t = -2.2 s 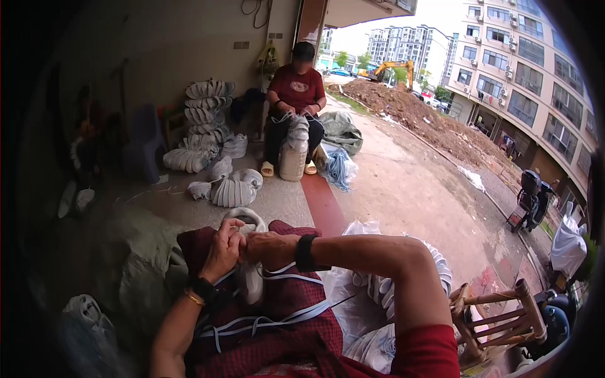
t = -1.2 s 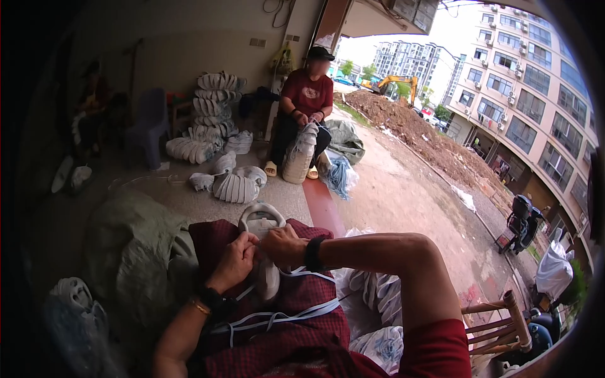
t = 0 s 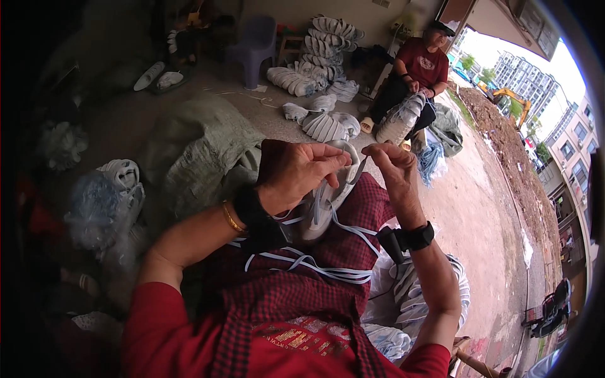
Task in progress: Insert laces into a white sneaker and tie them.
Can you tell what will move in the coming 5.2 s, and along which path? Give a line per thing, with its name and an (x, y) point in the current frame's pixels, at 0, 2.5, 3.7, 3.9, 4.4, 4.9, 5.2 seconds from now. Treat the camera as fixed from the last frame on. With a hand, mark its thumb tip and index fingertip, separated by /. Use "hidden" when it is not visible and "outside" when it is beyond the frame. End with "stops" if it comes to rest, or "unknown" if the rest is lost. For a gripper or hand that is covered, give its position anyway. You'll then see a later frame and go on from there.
light blue shoelace: (331, 203) (339, 118) (329, 184) (328, 183) (332, 171) (333, 176) (327, 181)
left hand: (345, 161)/(350, 163) outside (310, 197)/(310, 193) (310, 192)/(309, 189) (308, 233)/(321, 222) (317, 208)/(315, 196) (323, 214)/(323, 200)
right hand: (372, 152)/(362, 154) (347, 140)/(343, 150) (339, 146)/(336, 153) (337, 144)/(336, 152) (328, 123)/(326, 124) (330, 126)/(327, 139) (319, 131)/(313, 148)

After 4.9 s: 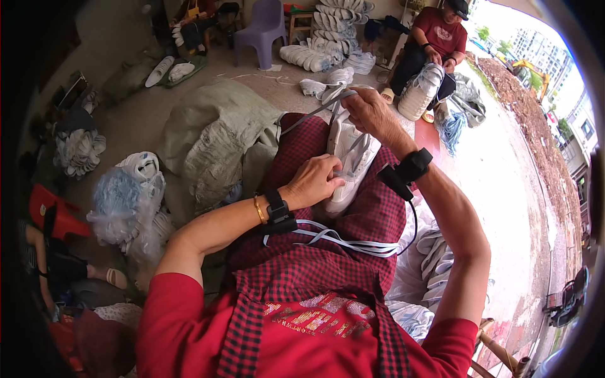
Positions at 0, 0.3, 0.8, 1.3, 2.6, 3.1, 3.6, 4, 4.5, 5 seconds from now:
light blue shoelace: (355, 146) (349, 152) (354, 147) (344, 166) (348, 170) (333, 168) (343, 175) (347, 173) stops
left hand: (342, 180)/(339, 169) (348, 187)/(348, 172) (345, 163)/(341, 159) (252, 100)/(258, 106) (181, 115)/(182, 110) unknown
right hand: (348, 95)/(347, 109) (335, 100)/(331, 117) (358, 58)/(346, 84) (533, 116)/(533, 123) (489, 199)/(487, 193) (573, 277)/(574, 273) (494, 199)/(494, 195) (373, 171)/(375, 168) (372, 173)/(375, 170) (367, 174)/(371, 171)

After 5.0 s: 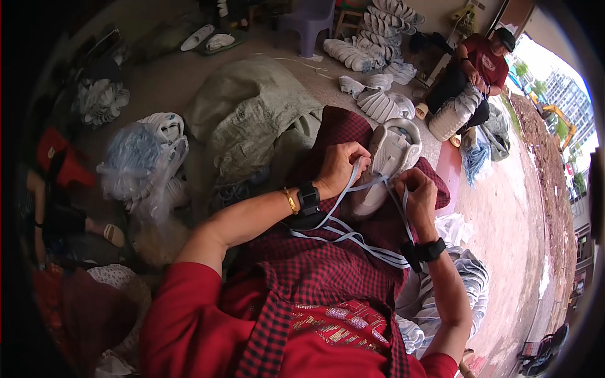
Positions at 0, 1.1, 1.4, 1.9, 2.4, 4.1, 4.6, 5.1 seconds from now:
left hand: (366, 159)/(366, 158) (361, 158)/(367, 155) (361, 159)/(363, 155) (358, 158)/(356, 157) (361, 158)/(374, 149) (385, 123)/(387, 133) (252, 69)/(259, 71) (331, 125)/(334, 111)
right hand: (398, 182)/(401, 180) (388, 173)/(383, 163) (387, 171)/(378, 161) (376, 172)/(376, 167) (398, 139)/(388, 146) (391, 168)/(387, 148) (480, 172)/(467, 168) (453, 189)/(458, 181)

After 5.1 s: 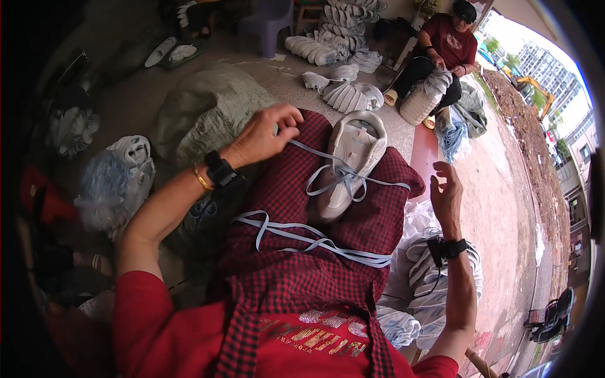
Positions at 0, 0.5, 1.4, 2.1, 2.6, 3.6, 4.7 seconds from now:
left hand: (291, 128)/(293, 113) (344, 173)/(339, 167) (339, 166)/(336, 158) (337, 163)/(333, 157) (338, 164)/(336, 159) (329, 153)/(321, 151) (332, 154)/(326, 152)
right hand: (431, 178)/(436, 169) (371, 178)/(373, 176) (433, 176)/(437, 174) (357, 204)/(362, 200) (370, 203)/(371, 195) (382, 189)/(392, 183) (380, 166)/(384, 168)

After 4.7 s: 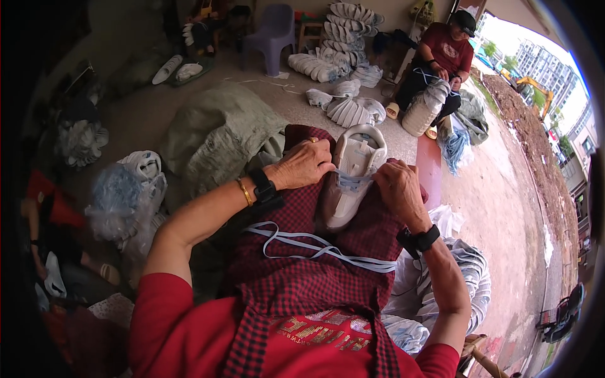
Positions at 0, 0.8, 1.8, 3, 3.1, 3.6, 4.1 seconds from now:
light blue shoelace: (352, 181) (349, 179) (366, 194) (352, 186) (352, 184) (356, 184) (351, 187)
left hand: (331, 166)/(325, 165) (209, 119)/(214, 115) (81, 109)/(70, 89) (331, 169)/(329, 163) (329, 168)/(328, 162) (338, 165)/(340, 158) (339, 169)/(340, 165)
right hand: (376, 175)/(381, 176) (461, 203)/(462, 200) (513, 260)/(515, 255) (374, 179)/(377, 176) (373, 179)/(376, 176) (375, 180)/(377, 178) (370, 174)/(368, 163)

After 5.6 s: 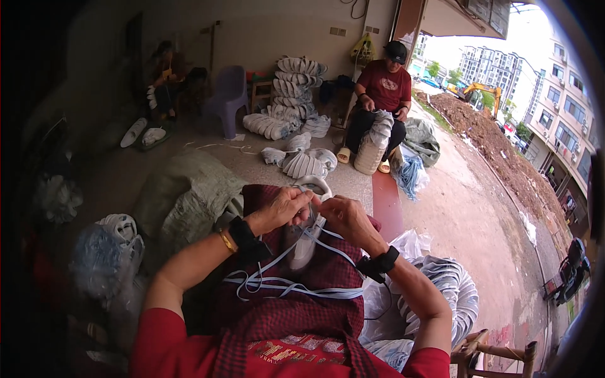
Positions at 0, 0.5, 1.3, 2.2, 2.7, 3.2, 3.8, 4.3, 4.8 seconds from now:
light blue shoelace: (307, 233) (305, 234) (304, 230) (304, 221) stops
left hand: (311, 193)/(316, 206) (336, 215)/(334, 212) (317, 181)/(318, 192) (187, 162)/(192, 170) (277, 226)/(284, 216) (284, 212)/(286, 206) (277, 205)/(273, 205) (293, 221)/(294, 217) (283, 223)/(287, 216)
right hand: (323, 213)/(322, 210) (316, 211)/(316, 208) (330, 194)/(323, 193) (435, 201)/(434, 202) (347, 207)/(348, 207) (321, 212)/(332, 221) (369, 188)/(371, 207) (332, 215)/(327, 204) (330, 220)/(327, 209)

